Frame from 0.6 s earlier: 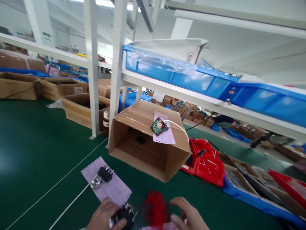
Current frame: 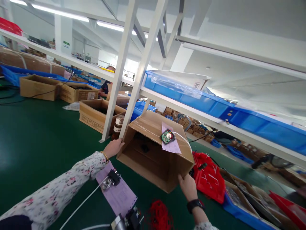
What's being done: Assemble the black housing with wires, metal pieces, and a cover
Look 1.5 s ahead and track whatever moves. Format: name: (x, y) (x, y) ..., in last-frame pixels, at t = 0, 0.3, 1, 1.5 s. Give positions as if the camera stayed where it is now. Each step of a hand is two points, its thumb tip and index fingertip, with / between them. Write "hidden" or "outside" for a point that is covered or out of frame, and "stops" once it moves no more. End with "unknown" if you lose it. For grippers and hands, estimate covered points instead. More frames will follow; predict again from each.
open cardboard box: (155, 151) (153, 148) (157, 136) (159, 137)
left hand: (123, 143)/(121, 142) (125, 139)/(122, 142) (133, 139)/(131, 134) (134, 199)/(135, 193)
right hand: (180, 173)/(179, 177) (178, 173)/(177, 174) (180, 163)/(181, 165) outside

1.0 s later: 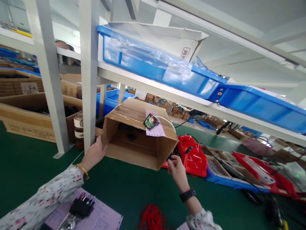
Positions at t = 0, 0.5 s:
left hand: (106, 145)/(102, 138) outside
right hand: (169, 160)/(171, 160) outside

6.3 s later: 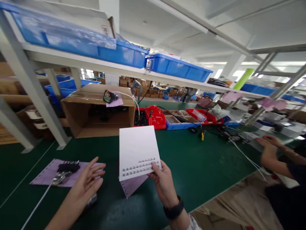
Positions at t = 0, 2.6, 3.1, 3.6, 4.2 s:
black housing with metal valve and white cable: (92, 199) hidden (82, 187) (80, 196) (82, 200)
pink perforated paper slip: (134, 185) (134, 185) (160, 165) (161, 162) (163, 157)
white sheet with rows of small pieces: (139, 152) (107, 149) stops
slim metal tool: hidden (163, 151) (175, 156) hidden hidden
right hand: (153, 162)/(151, 160) (159, 151)/(162, 151) (169, 157)/(173, 161) unknown

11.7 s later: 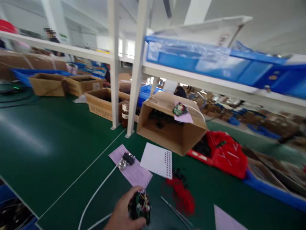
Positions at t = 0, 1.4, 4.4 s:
black housing with metal valve and white cable: (140, 207) outside (145, 215)
left hand: (147, 228)/(147, 192) outside/(166, 219) (138, 222)/(142, 197)
right hand: (188, 214)/(185, 210) outside (153, 207)/(152, 205)

